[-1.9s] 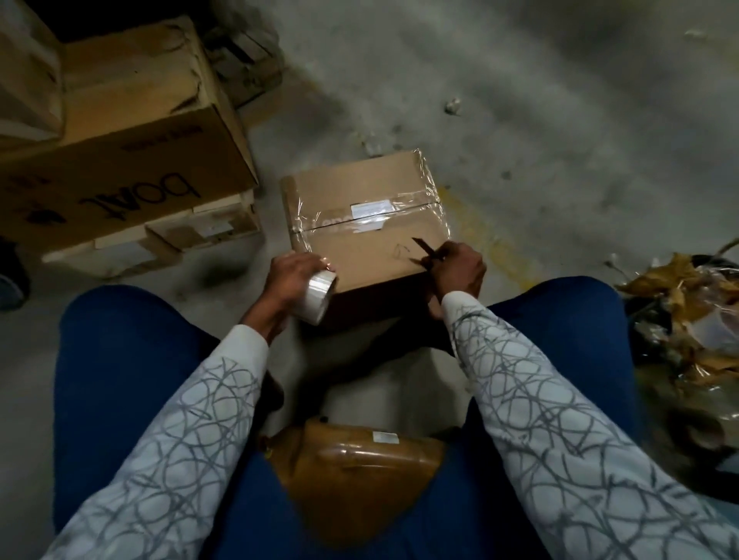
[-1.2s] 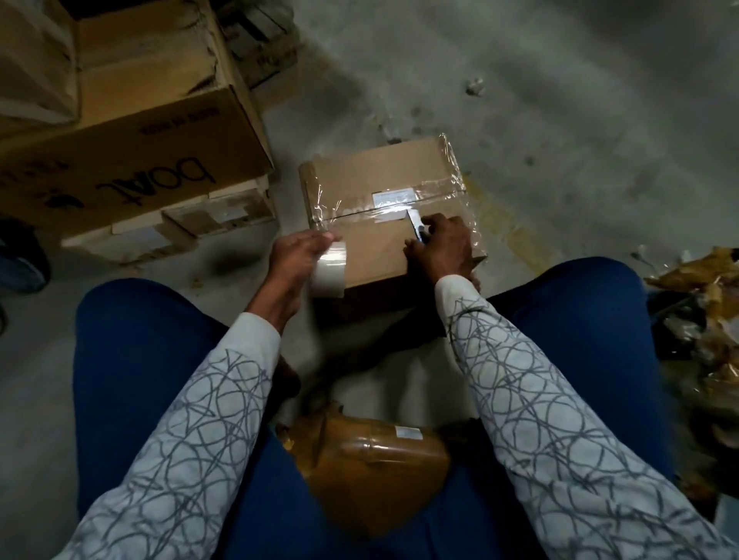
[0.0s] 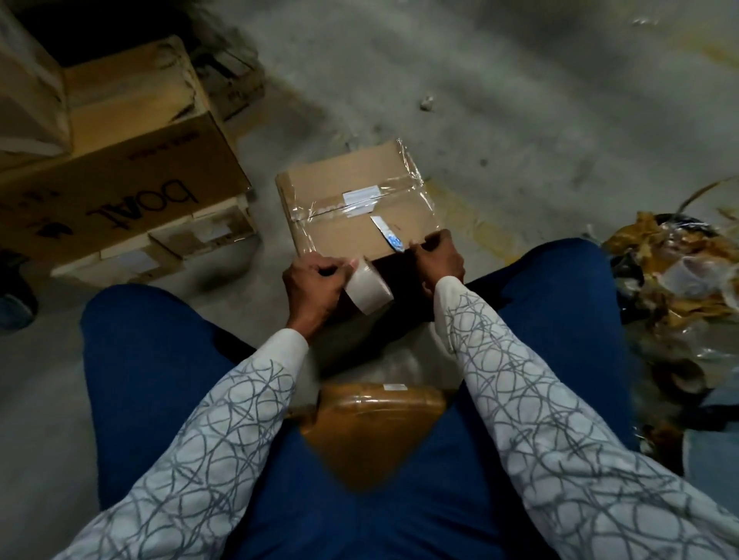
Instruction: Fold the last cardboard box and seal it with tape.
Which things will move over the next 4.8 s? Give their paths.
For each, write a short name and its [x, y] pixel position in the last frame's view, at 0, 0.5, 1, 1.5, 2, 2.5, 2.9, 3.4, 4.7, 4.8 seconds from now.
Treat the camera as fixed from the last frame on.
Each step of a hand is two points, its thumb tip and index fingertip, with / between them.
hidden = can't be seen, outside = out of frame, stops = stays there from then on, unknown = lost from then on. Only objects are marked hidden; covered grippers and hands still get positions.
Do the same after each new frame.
small brown cardboard box: [360, 214] [360, 214] [360, 214] [360, 214] [360, 214] [349, 216] [343, 132] [352, 184] [322, 260] [325, 261]
roll of clear tape: [367, 286] [398, 232] [489, 222] [465, 251] [463, 254] stops
blue-handled cutter blade: [388, 234] [415, 224] [511, 197] [476, 241] [471, 247] [466, 253] stops
left hand: [354, 261]/[346, 262] [384, 210]/[377, 208] [481, 210]/[485, 207] [450, 251]/[432, 234] [432, 211]/[442, 201] [296, 212]/[311, 218] [195, 189]/[212, 191] [218, 211]/[243, 209] [338, 309]/[326, 281] [327, 319]/[306, 278]
right hand: [410, 241]/[425, 241] [425, 233]/[425, 232] [511, 212]/[510, 215] [477, 252]/[478, 250] [458, 196]/[450, 202] [405, 185]/[421, 194] [496, 180]/[462, 192] [485, 197]/[438, 200] [331, 297]/[334, 288] [344, 304]/[352, 288]

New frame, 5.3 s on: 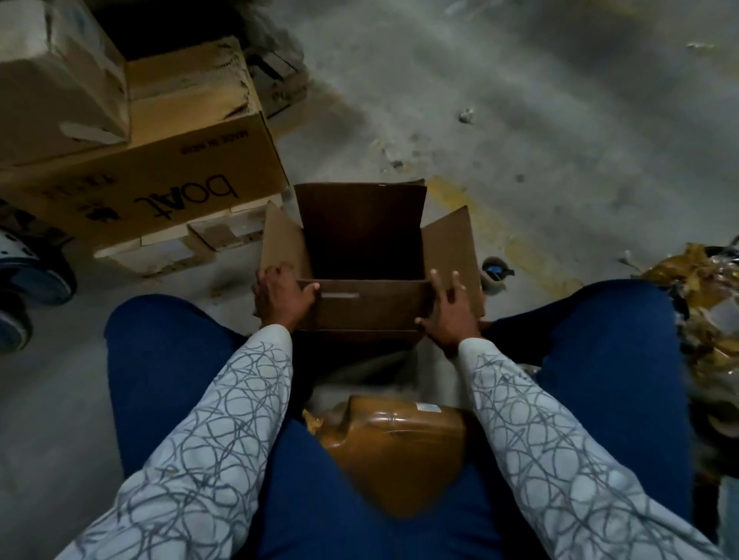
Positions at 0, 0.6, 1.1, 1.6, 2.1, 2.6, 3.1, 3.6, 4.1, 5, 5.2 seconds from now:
small brown cardboard box: [367, 268] [381, 274] [376, 273] [369, 280] [366, 294] [362, 285] [363, 283] [363, 275] [363, 276] [338, 267] [325, 254]
left hand: [315, 284]/[290, 270] [359, 242]/[350, 192] [342, 235]/[338, 188] [343, 302]/[339, 263] [354, 265]/[355, 223] [358, 225]/[345, 194] [341, 301]/[342, 257] [350, 298]/[330, 263] [355, 268]/[369, 201] [311, 244]/[280, 263] [269, 224]/[255, 246]
right hand: [416, 320]/[436, 272] [400, 342]/[411, 296] [397, 339]/[408, 296] [394, 327]/[410, 299] [402, 344]/[412, 336] [374, 353]/[390, 309] [389, 345]/[378, 307] [386, 296]/[430, 263] [399, 301]/[427, 304] [380, 262]/[397, 250] [364, 235]/[381, 206]

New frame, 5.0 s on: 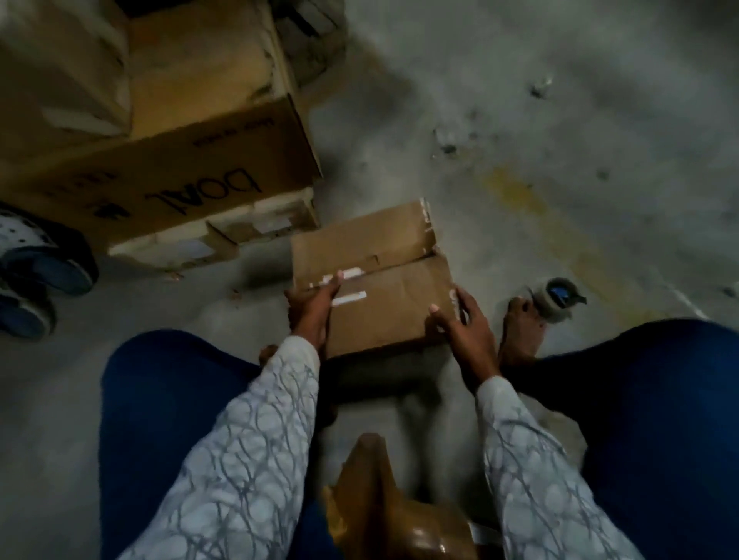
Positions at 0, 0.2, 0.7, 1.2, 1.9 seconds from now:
small brown cardboard box: [375, 286] [353, 278] [164, 55] [160, 11] outside
left hand: [347, 273]/[309, 287] [297, 256]/[280, 276] outside outside [163, 48]/outside
right hand: [432, 306]/[452, 286] [417, 283]/[443, 245] [285, 143]/outside [211, 2]/outside outside

